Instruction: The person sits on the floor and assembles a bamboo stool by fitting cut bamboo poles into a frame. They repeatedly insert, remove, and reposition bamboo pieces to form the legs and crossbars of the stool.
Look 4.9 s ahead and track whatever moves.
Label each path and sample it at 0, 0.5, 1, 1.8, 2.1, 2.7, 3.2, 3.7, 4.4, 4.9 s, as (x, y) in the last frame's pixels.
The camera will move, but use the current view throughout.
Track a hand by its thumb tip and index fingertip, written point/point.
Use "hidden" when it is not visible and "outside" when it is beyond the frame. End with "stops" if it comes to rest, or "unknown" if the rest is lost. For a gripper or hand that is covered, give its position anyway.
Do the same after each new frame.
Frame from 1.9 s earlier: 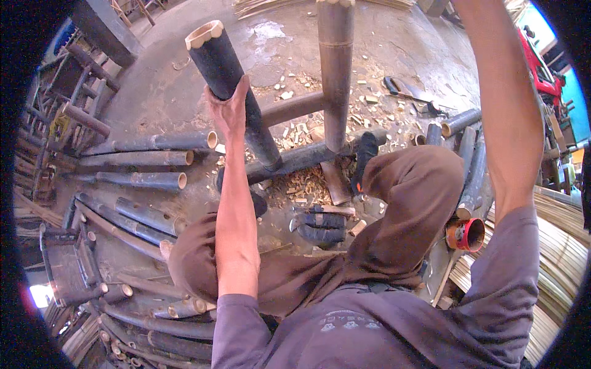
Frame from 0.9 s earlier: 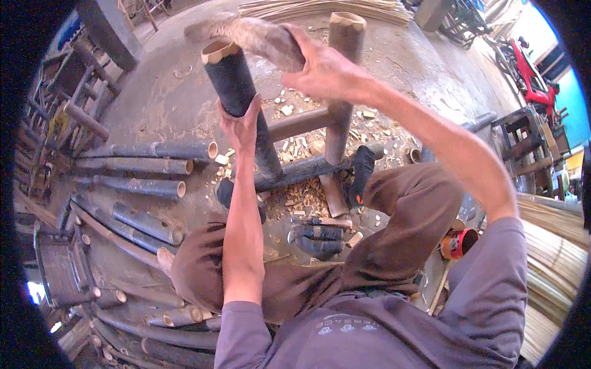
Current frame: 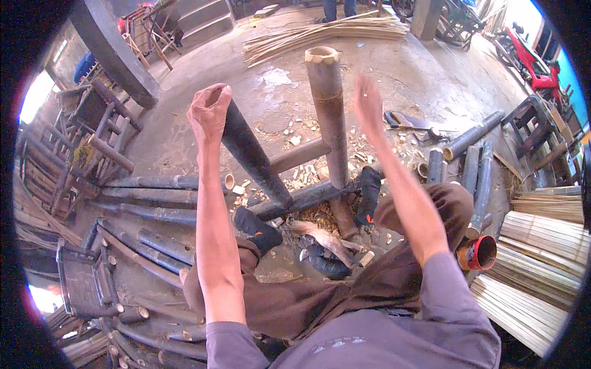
bamboo stool frame: (299, 157) (297, 156) (299, 150) (295, 172) (305, 165) (302, 163) stops
dark bamboo pole with two holes: (166, 246) (166, 246) (166, 246) (166, 246) (166, 246) (166, 246) (152, 235) (85, 159) outside (427, 23)
left hand: (225, 91)/(221, 88) (233, 82)/(220, 92) (225, 76)/(220, 79) (241, 100)/(229, 98) (185, 209)/(182, 210) (205, 259)/(199, 253) (145, 237)/(145, 240) (41, 215)/(35, 203) (70, 116)/(42, 105) unknown
right hand: (351, 88)/(356, 77) (292, 42)/(293, 52) (292, 43)/(297, 50) (340, 50)/(332, 53) (353, 42)/(347, 49) (364, 55)/(356, 51) (332, 50)/(327, 67) (313, 40)/(309, 33) (454, 32)/(420, 11) (415, 129)/(393, 125)

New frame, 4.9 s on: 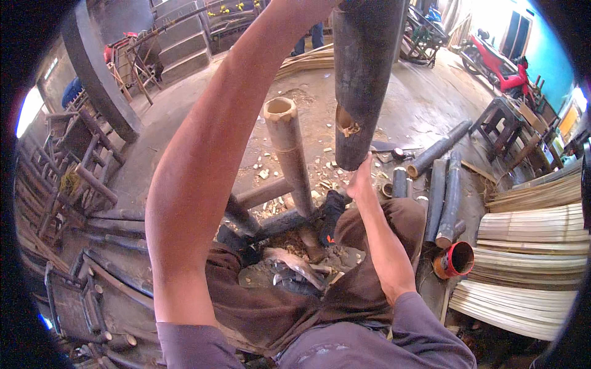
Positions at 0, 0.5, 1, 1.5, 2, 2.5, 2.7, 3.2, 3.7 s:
dark bamboo pole with two holes: (367, 51) (301, 71) (294, 87) (277, 86) (233, 71) (254, 97) (254, 102) (253, 101) (270, 97)
left hand: outside outside outside/(217, 8) (158, 73)/(171, 74) (132, 148)/(143, 136) (151, 141)/(162, 127) (153, 141)/(162, 127) (154, 142)/(161, 128) (113, 104)/(120, 92)
right hand: (376, 150)/(356, 148) (388, 140)/(364, 140) (390, 158)/(366, 167) (419, 98)/(405, 91) (358, 1)/outside (386, 35)/(371, 30) (378, 43)/(367, 39) (384, 47)/(371, 44) (386, 49)/(373, 45)

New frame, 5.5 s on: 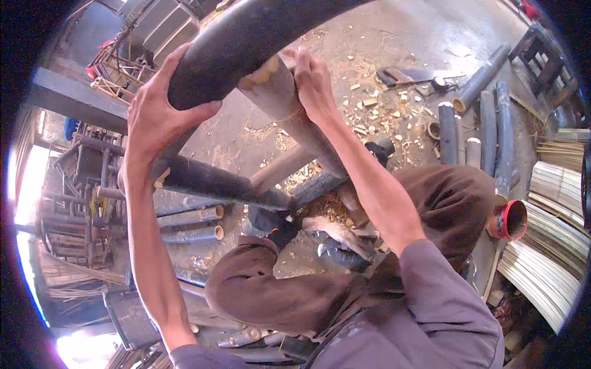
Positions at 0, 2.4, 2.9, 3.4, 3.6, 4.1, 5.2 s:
wooden mallet club: (340, 235) hidden hidden hidden hidden hidden (119, 190)
bamboo stool frame: (282, 169) (254, 209) stops
dark bamboo pole with two holes: (217, 60) (144, 160) (149, 155) (147, 153) (220, 87) (204, 83) (184, 124)
left hand: (214, 108)/(191, 48) (215, 106)/(179, 74) (218, 100)/(180, 66) (222, 99)/(179, 56) (217, 97)/(174, 61) (201, 82)/(185, 70) (219, 90)/(187, 70)

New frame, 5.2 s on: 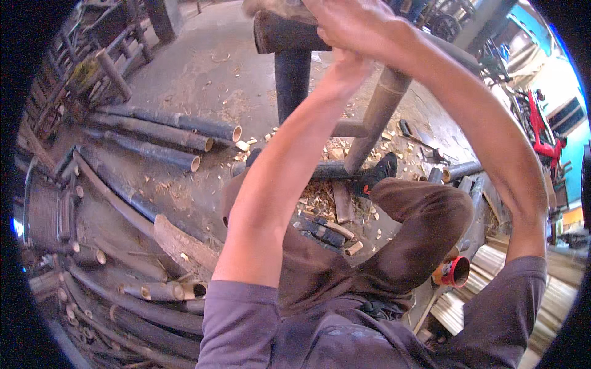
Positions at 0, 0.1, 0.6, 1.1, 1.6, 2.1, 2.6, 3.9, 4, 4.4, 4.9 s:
wooden mallet club: (282, 8) (284, 2) (438, 33) (447, 42) (454, 50) (448, 52) (443, 18) hidden hidden (296, 3) (428, 38)
dark bamboo pole with two holes: (319, 37) (355, 38) (365, 39) (386, 37) (368, 40) (375, 41) (376, 36) (380, 32) (322, 36) (327, 38) (370, 43)
left hand: (367, 44)/(373, 17) (360, 43)/(365, 19) (359, 49)/(364, 20) (377, 50)/(384, 21) (364, 51)/(371, 22) (365, 52)/(373, 21) (392, 51)/(368, 18) (405, 40)/(385, 21) (389, 43)/(375, 21) (389, 39)/(375, 23) (381, 34)/(363, 25)
right hand: outside (352, 3)/outside (471, 47)/(466, 30) (491, 42)/(489, 20) (476, 51)/(473, 38) (477, 57)/(477, 41) (463, 52)/(464, 21) outside (321, 1)/outside (341, 9)/outside (455, 58)/(456, 33)

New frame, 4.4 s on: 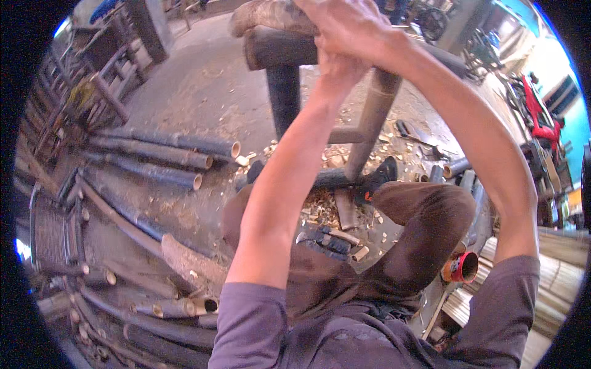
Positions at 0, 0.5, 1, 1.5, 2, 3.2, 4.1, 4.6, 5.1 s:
wooden mallet club: (279, 17) (417, 37) (440, 54) (358, 32) (237, 33) (423, 43) (342, 24) (290, 22) (318, 15)
dark bamboo pole with two holes: (314, 48) (358, 48) (360, 46) (366, 34) (295, 55) (364, 48) (362, 43) (340, 58) (357, 51)
left hand: (377, 43)/(361, 28) (369, 38)/(349, 31) (383, 38)/(356, 24) (376, 30)/(353, 28) (364, 40)/(347, 36) (367, 32)/(347, 32) (253, 23)/(257, 26) (238, 31)/(249, 43) (249, 26)/(255, 38)
right hand: (324, 18)/outside (446, 56)/(445, 29) (447, 83)/(455, 46) outside (289, 19)/outside (451, 62)/(446, 40) outside (305, 44)/(301, 30) (404, 29)/(406, 8)

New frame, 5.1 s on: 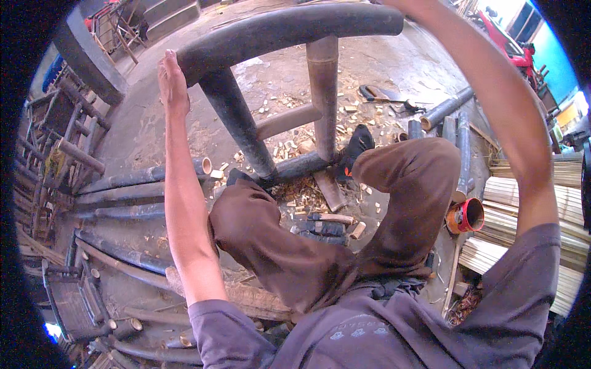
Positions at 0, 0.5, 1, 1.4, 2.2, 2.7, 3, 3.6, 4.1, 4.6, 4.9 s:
wooden mallet club: (222, 11) outside outside (343, 19) (335, 236) stops
bamboo stool frame: (287, 122) (287, 122) (287, 122) (287, 122) (292, 129) (297, 135) (297, 178) (274, 110) (280, 138) (285, 127) (260, 116)
dark bamboo pole with two holes: (286, 29) (283, 30) (289, 28) (290, 25) (299, 34) (312, 50) (317, 96) (433, 43) (380, 106) (376, 101) (356, 84)
left hand: (169, 47)/(181, 55) (171, 48)/(182, 51) (166, 53)/(177, 54) (168, 54)/(180, 54) (161, 69)/(175, 62) (224, 165)/(228, 164) (293, 151)/(294, 146) (296, 84)/(273, 76) (306, 124)/(294, 118) (300, 119)/(283, 116) (272, 104)/(258, 105)
right hand: outside (274, 14)/outside (322, 5)/outside (370, 55)/(369, 7) (329, 182)/(325, 164) (246, 40)/(277, 42) (265, 92)/(297, 77) (457, 45)/(431, 37) (399, 91)/(382, 94) (395, 82)/(376, 81) (376, 54)/(370, 55)

